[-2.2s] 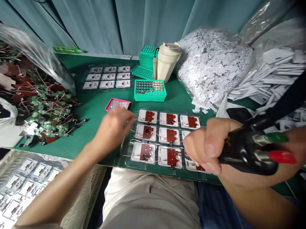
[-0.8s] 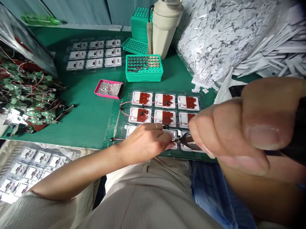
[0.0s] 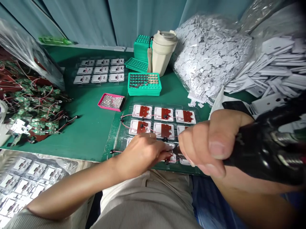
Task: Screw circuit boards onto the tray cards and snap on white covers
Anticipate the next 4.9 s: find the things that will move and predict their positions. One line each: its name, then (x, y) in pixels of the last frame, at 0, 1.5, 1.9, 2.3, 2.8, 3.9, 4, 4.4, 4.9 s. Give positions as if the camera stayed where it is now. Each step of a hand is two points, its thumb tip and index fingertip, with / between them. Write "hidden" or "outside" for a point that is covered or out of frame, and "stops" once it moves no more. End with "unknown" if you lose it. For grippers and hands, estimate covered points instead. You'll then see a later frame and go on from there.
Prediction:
black corded electric screwdriver: (253, 148) (222, 137) (232, 132) (223, 128) (206, 128) (223, 94) (214, 96) (194, 104) (226, 86)
left hand: (170, 151)/(164, 154) (169, 146)/(156, 145) (114, 99)/(112, 101) (108, 100)/(108, 100) (160, 148)/(159, 156) (164, 128)/(162, 136) (160, 125)/(161, 131) (158, 126)/(155, 129) (170, 129)/(162, 133)

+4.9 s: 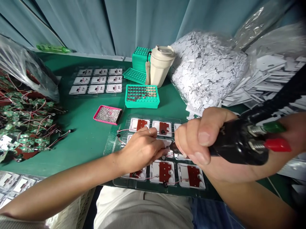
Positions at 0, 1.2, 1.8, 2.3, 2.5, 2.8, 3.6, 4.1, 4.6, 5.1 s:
black corded electric screwdriver: (230, 142) (245, 141) (204, 134) (214, 172) (230, 173) (227, 167) (213, 140) (218, 106) (235, 79) (208, 88)
left hand: (168, 149)/(160, 151) (173, 147)/(166, 151) (157, 151)/(154, 154) (160, 166)/(155, 168) (162, 163)/(156, 165) (161, 160)/(158, 155) (153, 141)/(153, 145) (162, 136)/(159, 140) (166, 132)/(165, 136) (158, 121)/(162, 125)

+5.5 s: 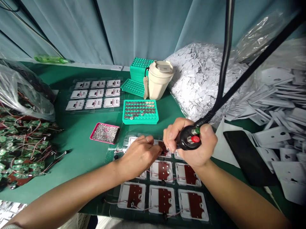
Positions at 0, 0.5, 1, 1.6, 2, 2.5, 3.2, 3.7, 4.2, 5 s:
black corded electric screwdriver: (187, 139) (226, 147) (192, 138) (233, 157) (211, 146) (233, 169) (196, 148) (190, 149) (245, 185) (252, 141)
left hand: (161, 150)/(157, 154) (171, 148)/(164, 152) (164, 152)/(164, 154) (171, 150)/(164, 153) (161, 149)/(161, 154) (168, 154)/(162, 157) (106, 134)/(106, 134) (138, 145)/(139, 147) (172, 160)/(171, 153) (143, 140)/(143, 142)

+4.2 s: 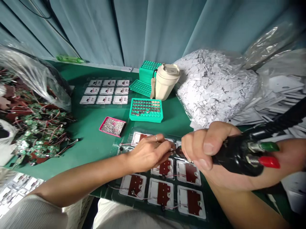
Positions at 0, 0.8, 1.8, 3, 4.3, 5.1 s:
black corded electric screwdriver: (229, 155) (249, 137) (288, 151) (279, 153) (244, 147) outside
left hand: (173, 153)/(173, 147) (147, 134)/(147, 136) (194, 154)/(190, 153) (194, 155)/(190, 156) (172, 141)/(169, 144) (202, 157)/(189, 153)

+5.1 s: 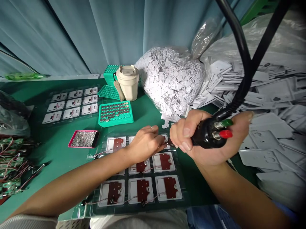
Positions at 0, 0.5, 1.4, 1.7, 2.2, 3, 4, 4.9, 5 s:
black corded electric screwdriver: (206, 134) (209, 136) (208, 132) (200, 130) (213, 136) (194, 130) (196, 146) (193, 157) (193, 156)
left hand: (168, 144)/(160, 144) (167, 144)/(159, 145) (166, 151)/(165, 151) (161, 145)/(165, 148) (167, 146)/(165, 148) (158, 143)/(160, 145) (111, 138)/(109, 142) (160, 162)/(153, 170) (159, 161)/(152, 169)
right hand: (257, 103)/(188, 138) (246, 108)/(190, 137) (242, 105)/(195, 137) (227, 107)/(187, 133) (254, 105)/(196, 137) (211, 113)/(180, 133) (235, 121)/(178, 151) (213, 138)/(179, 158) (214, 139)/(179, 159)

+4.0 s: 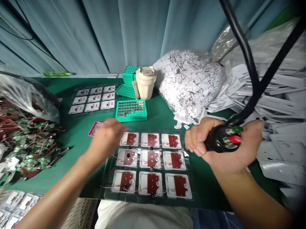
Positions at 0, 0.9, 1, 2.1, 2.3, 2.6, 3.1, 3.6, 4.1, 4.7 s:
black corded electric screwdriver: (219, 139) (214, 152) (213, 151) (233, 152) (226, 153) (212, 149) (222, 149) (252, 159) (225, 156) (261, 169)
left hand: (128, 131)/(126, 134) (173, 159)/(164, 165) (171, 158)/(164, 165) (177, 158)/(172, 164) (172, 157)/(170, 162) (166, 158)/(168, 159) (176, 157)/(171, 161) (183, 162)/(176, 161) (170, 158)/(173, 161) (178, 162)/(176, 164)
right hand: (265, 117)/(200, 143) (237, 135)/(198, 153) (238, 135)/(198, 153) (285, 130)/(214, 155) (264, 133)/(208, 155) (229, 132)/(195, 153) (267, 130)/(211, 156) (304, 134)/(225, 159) (262, 137)/(209, 159) outside/(238, 170)

